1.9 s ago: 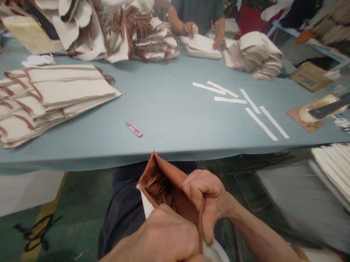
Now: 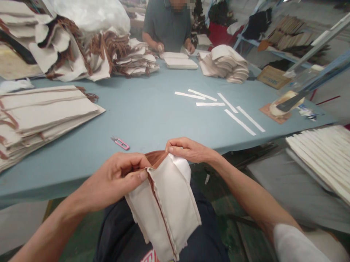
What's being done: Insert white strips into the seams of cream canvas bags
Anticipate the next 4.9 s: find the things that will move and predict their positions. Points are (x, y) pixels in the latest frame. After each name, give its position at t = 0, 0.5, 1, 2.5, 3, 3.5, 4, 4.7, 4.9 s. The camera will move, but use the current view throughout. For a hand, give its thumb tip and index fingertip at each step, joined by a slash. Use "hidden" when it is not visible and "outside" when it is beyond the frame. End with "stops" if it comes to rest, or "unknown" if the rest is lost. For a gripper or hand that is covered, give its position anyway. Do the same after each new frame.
left hand: (153, 176)/(145, 185) (148, 172)/(138, 191) (138, 175)/(137, 192) (127, 195)/(133, 191) (142, 193)/(144, 208) (148, 193)/(154, 207) (123, 168)/(133, 198) (154, 184)/(147, 189) (152, 181)/(151, 185)
right hand: (164, 151)/(171, 156) (168, 159)/(163, 161) (131, 191)/(154, 177) (147, 190)/(148, 192) (144, 198)/(155, 193) (144, 213)/(163, 193) (165, 179)/(180, 183) (159, 157)/(171, 160) (156, 156)/(165, 160)

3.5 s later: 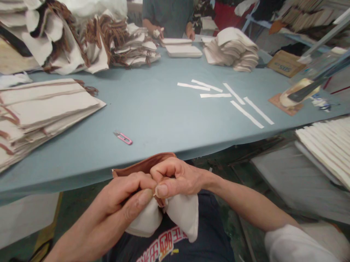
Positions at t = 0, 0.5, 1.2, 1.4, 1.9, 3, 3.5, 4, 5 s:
left hand: (152, 189)/(158, 203) (125, 164)/(137, 194) (158, 180)/(151, 185) (156, 177)/(154, 181) (146, 171)/(149, 181) (133, 180)/(143, 184) (133, 179)/(129, 185) (132, 180)/(128, 183) (139, 183)/(134, 193)
right hand: (149, 211)/(167, 189) (169, 175)/(185, 179) (162, 152)/(174, 155) (159, 151)/(169, 155) (160, 156)/(159, 157) (141, 183)/(147, 180) (130, 194)/(145, 182) (121, 196)/(150, 178) (149, 181)/(149, 184)

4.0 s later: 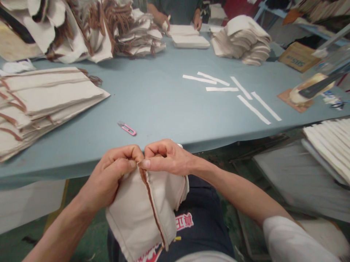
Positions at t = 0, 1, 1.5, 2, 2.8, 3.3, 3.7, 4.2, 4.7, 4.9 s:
left hand: (138, 167)/(134, 171) (145, 169)/(140, 180) (135, 162)/(135, 173) (136, 161)/(143, 166) (147, 164)/(155, 166) (146, 159)/(144, 171) (158, 161)/(146, 176) (158, 174)/(129, 179) (136, 129)/(138, 163) (151, 138)/(148, 166)
right hand: (129, 180)/(156, 166) (155, 169)/(155, 171) (153, 166)/(156, 165) (150, 160)/(158, 166) (165, 158)/(162, 166) (152, 167)/(158, 167) (140, 165)/(167, 168) (143, 179)/(168, 180) (180, 146)/(193, 157) (184, 137)/(197, 145)

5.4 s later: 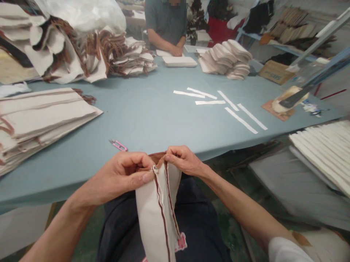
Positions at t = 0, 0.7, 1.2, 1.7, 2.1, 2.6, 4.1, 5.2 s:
left hand: (161, 179)/(147, 181) (151, 186)/(142, 199) (146, 185)/(139, 194) (137, 184)/(138, 195) (139, 185)/(131, 199) (130, 191)/(127, 204) (133, 197)/(129, 207) (123, 202)/(119, 216)
right hand: (160, 156)/(170, 164) (154, 181)/(157, 183) (150, 181)/(152, 185) (146, 183)/(146, 187) (143, 183)/(145, 187) (137, 187)/(136, 189) (146, 184)/(142, 194) (129, 194)/(135, 194)

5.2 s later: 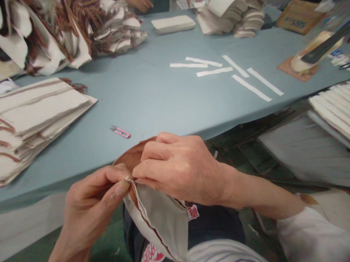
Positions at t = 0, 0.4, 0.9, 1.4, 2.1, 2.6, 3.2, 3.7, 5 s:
left hand: (128, 183)/(128, 195) (130, 182)/(132, 198) (140, 183)/(139, 198) (152, 192)/(136, 205) (143, 181)/(138, 196) unknown
right hand: (132, 175)/(140, 175) (139, 174)/(148, 182) (142, 167)/(155, 180) (152, 177)/(149, 188) (156, 179)/(156, 178) (143, 166)/(143, 170) (135, 167)/(135, 167) (127, 168)/(138, 174) (136, 167)/(139, 162)

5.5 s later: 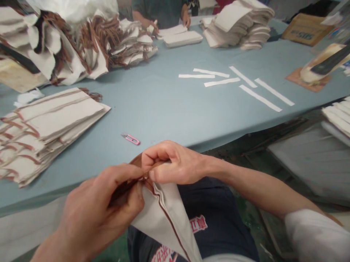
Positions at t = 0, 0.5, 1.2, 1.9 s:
right hand: (151, 181)/(151, 180) (154, 188)/(153, 188) (151, 187)/(150, 195) (133, 192)/(157, 175)

